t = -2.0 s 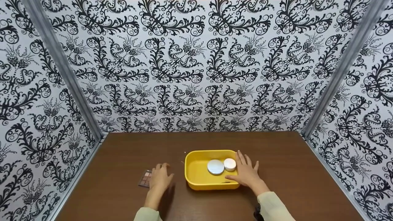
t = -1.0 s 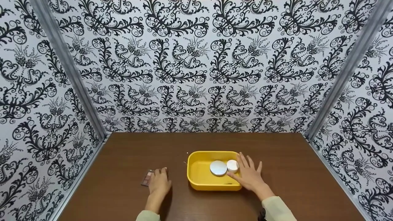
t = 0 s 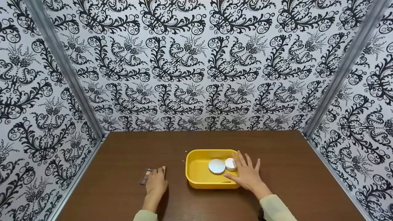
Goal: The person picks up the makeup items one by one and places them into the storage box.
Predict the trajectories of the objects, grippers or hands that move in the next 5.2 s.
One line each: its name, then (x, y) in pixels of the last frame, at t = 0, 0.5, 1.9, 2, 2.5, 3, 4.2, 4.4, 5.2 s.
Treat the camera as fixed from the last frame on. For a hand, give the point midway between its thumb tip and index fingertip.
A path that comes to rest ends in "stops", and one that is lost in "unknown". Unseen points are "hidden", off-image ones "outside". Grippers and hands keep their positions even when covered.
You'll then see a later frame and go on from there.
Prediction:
pink lipstick tube: (163, 169) (167, 170) (173, 165) (174, 164) (187, 157) (205, 162) (219, 179) stops
left hand: (165, 177) (166, 177) (171, 168) (172, 167) (186, 159) (204, 164) (219, 180) stops

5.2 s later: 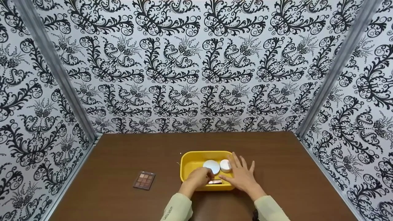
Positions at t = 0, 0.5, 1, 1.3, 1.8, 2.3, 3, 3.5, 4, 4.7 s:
left hand: (213, 181) (210, 176) (204, 169) (196, 166) (178, 169) (157, 173) (146, 180) (143, 178) (143, 176) (143, 175)

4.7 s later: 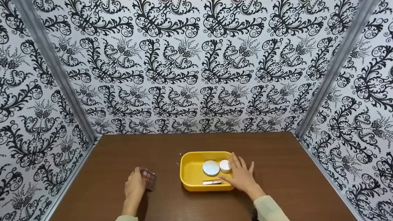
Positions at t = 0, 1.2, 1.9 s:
square eyeshadow palette: (148, 179) (176, 160) hidden
left hand: (143, 176) (173, 156) unknown

